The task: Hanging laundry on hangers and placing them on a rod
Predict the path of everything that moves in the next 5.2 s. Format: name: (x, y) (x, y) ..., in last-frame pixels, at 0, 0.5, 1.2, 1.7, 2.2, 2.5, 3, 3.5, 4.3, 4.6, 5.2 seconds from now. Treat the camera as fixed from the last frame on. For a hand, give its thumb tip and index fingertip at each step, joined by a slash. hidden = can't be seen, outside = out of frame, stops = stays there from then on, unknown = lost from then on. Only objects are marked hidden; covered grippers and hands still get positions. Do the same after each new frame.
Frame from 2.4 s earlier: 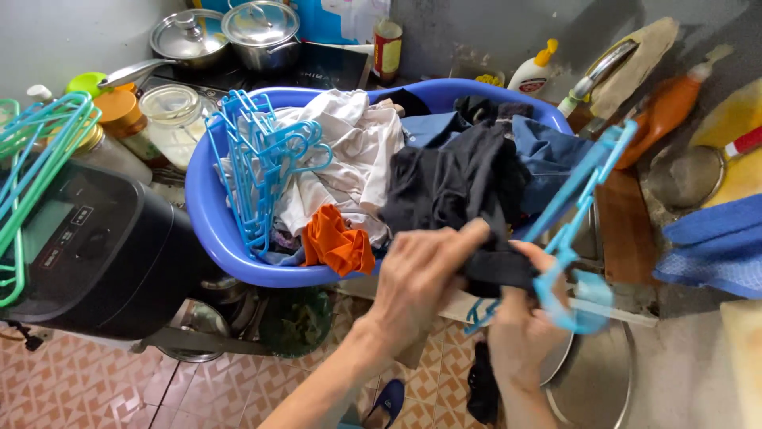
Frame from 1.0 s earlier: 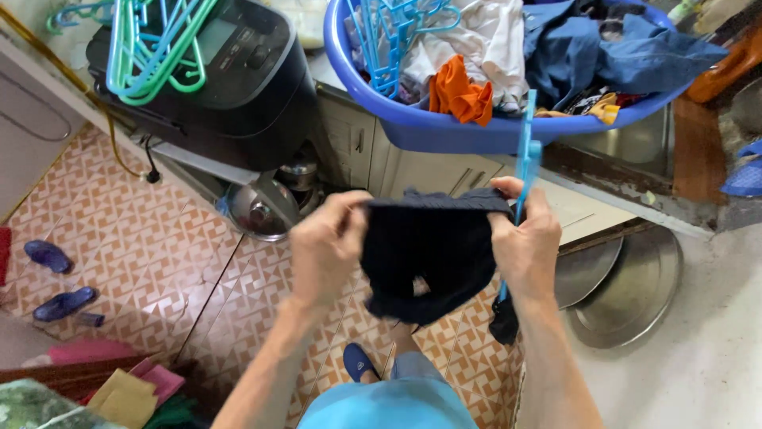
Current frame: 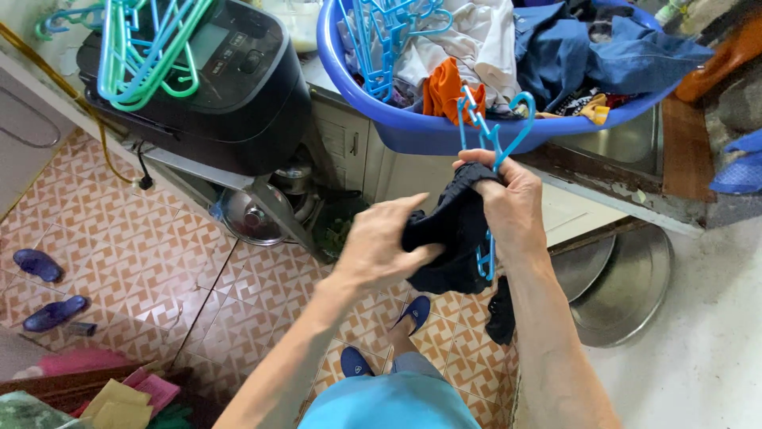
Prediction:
black shorts: (450, 238) (398, 210) (405, 218) (381, 211) (370, 222) (388, 237) (460, 273) (495, 212) outside outside outside
small blue hanger: (488, 161) (521, 190) (499, 190) (511, 179) (407, 198) (430, 220) (484, 200) (516, 128) outside outside hidden
left hand: (431, 250)/(429, 194) (341, 145)/(353, 127) (375, 163)/(374, 149) (386, 145)/(387, 138) (346, 121)/(351, 121) (347, 139)/(343, 128) (432, 224)/(423, 211) (445, 162)/(434, 164) outside outside unknown
right hand: (473, 185)/(461, 153) (493, 211)/(494, 192) (472, 212)/(477, 193) (510, 200)/(513, 186) (405, 233)/(398, 231) (432, 241)/(472, 247) (498, 205)/(483, 225) (608, 177)/(584, 191) outside outside unknown

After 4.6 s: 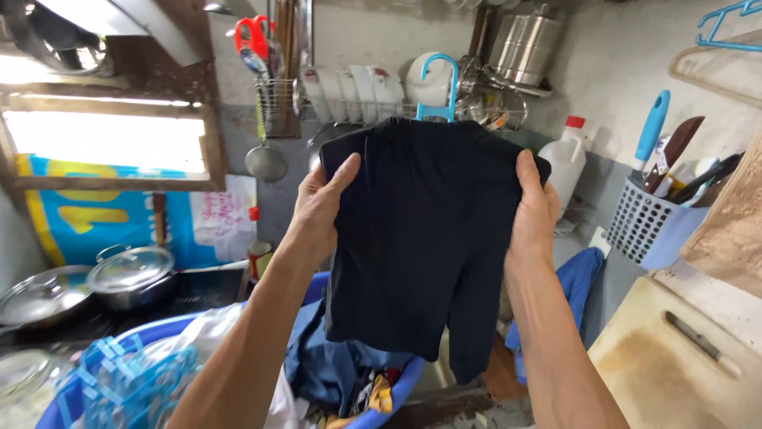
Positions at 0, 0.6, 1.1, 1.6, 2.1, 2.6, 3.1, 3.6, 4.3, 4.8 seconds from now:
black shorts: (423, 238) (459, 104) (471, 95) (468, 109) (474, 96) (373, 190) stops
small blue hanger: (436, 110) outside outside outside hidden hidden hidden hidden hidden hidden
crumpled white garment: outside outside outside outside outside outside outside outside (277, 347) (271, 337)
left hand: (361, 157)/(356, 166) (423, 65)/(392, 11) (417, 76)/(417, 38) (413, 86)/(424, 44) (414, 149)/(424, 113) (389, 281)/(386, 256) (349, 356)/(325, 325) (293, 363)/(258, 342) (203, 392)/(198, 385) outside/(110, 425)
right hand: (515, 150)/(508, 167) (576, 33)/(569, 39) (557, 13)/(569, 20) (556, 34)/(550, 45) (477, 168)/(517, 144) (430, 261)/(451, 239) (355, 338)/(356, 319) (351, 326)/(351, 317) (316, 318)/(304, 310) (235, 384)/(225, 373)

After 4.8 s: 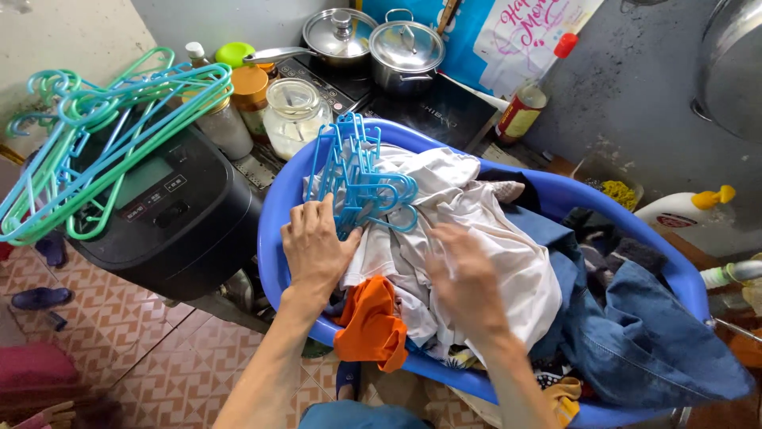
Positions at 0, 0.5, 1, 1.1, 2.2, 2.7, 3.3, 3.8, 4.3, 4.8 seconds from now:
bunch of small blue hangers: (355, 185) (321, 152) (667, 249) (679, 253) (587, 281) stops
white T-shirt with lettering: (423, 179) (423, 179) (423, 179) (423, 179) (393, 189) (351, 127) (436, 232) (422, 238) (395, 209) (404, 251)
left hand: (357, 235)/(330, 198) (320, 207)/(298, 182) (616, 371)/(643, 300) (621, 377)/(645, 315) (403, 207)/(384, 172) (281, 78)/(305, 75) (365, 192)/(369, 178) (356, 169)/(359, 172) (321, 152)/(326, 146) (340, 205)/(346, 204)
right hand: (426, 256)/(425, 238) (405, 276)/(411, 242) (613, 270)/(613, 258) (639, 279)/(636, 273) (449, 299)/(461, 267) (424, 250)/(432, 233) (508, 249)/(493, 230) (428, 347)/(407, 355) (460, 278)/(463, 280) (437, 307)/(454, 291)

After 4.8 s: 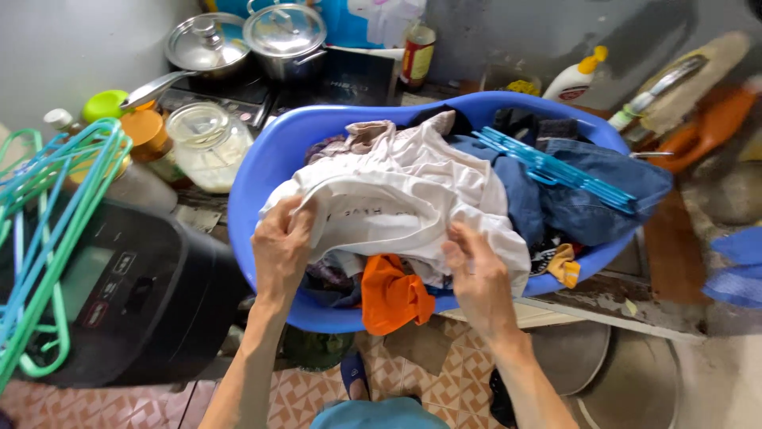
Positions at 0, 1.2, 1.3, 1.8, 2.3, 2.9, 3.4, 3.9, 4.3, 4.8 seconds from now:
white T-shirt with lettering: (387, 214) (391, 201) (382, 204) (382, 204) (382, 204) (382, 204) (377, 205) (367, 181) (366, 176) (385, 191)
large light blue hanger: (48, 220) (48, 220) (48, 220) (22, 230) outside (446, 183) (485, 104) (419, 140) (440, 107) (424, 101)
left hand: (312, 202)/(314, 199) (311, 219)/(292, 189) (280, 236)/(253, 206) outside outside (257, 184)/(212, 148) (299, 177)/(305, 182) (241, 39)/(249, 48) (213, 17)/(228, 24) (278, 58)/outside
right hand: (442, 244)/(447, 225) (400, 248)/(397, 224) (375, 246)/(376, 214) (243, 300)/(228, 264) (241, 283)/(227, 256) (450, 154)/(440, 156) (500, 101)/(506, 82) (452, 109)/(443, 93) (486, 104)/(471, 115) (457, 81)/(447, 98)

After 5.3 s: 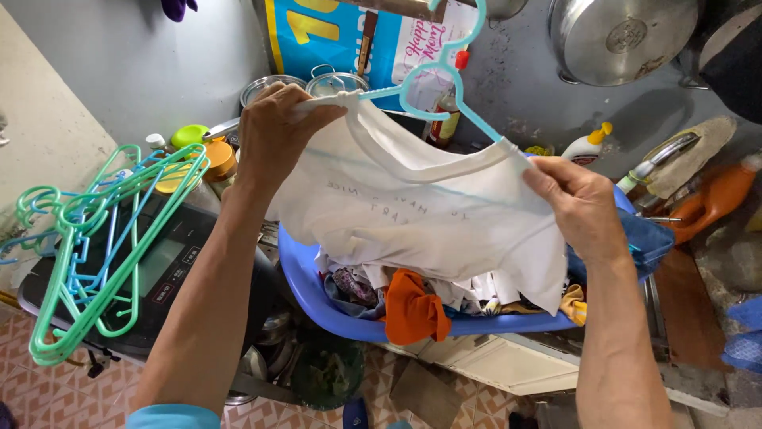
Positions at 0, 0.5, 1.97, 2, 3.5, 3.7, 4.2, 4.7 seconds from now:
white T-shirt with lettering: (423, 209) (407, 200) (405, 256) (397, 272) outside outside outside outside
large light blue hanger: (429, 107) (427, 77) (443, 80) (431, 88) outside outside outside outside
left hand: (341, 108)/(315, 112) (270, 94)/(202, 62) (327, 428)/(325, 412) outside/(322, 423) outside outside outside outside
right hand: (527, 175)/(520, 167) (532, 166)/(539, 187) (545, 194)/(536, 210) (539, 199)/(528, 212) outside outside outside outside

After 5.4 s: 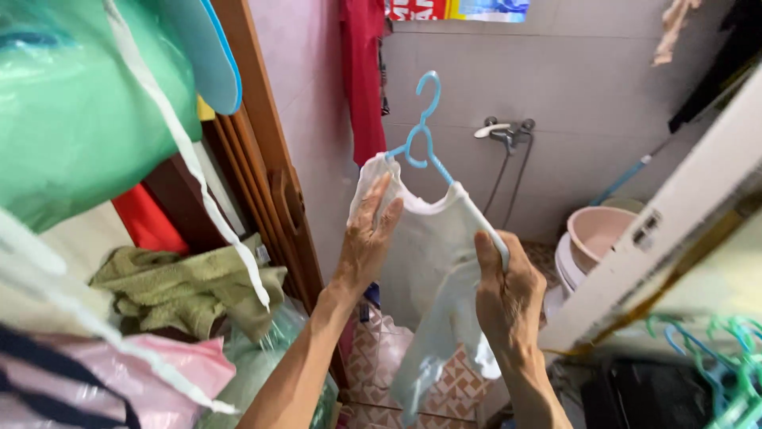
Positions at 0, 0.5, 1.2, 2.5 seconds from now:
white T-shirt with lettering: (435, 268) (387, 121) (364, 51) (353, 8)
large light blue hanger: (419, 149) (371, 18) outside outside
left hand: (399, 202)/(390, 174) (388, 106)/(376, 83) (369, 11)/outside (364, 59)/(362, 48)
right hand: (486, 238)/(480, 249) (410, 66)/(413, 85) outside (365, 42)/(375, 24)

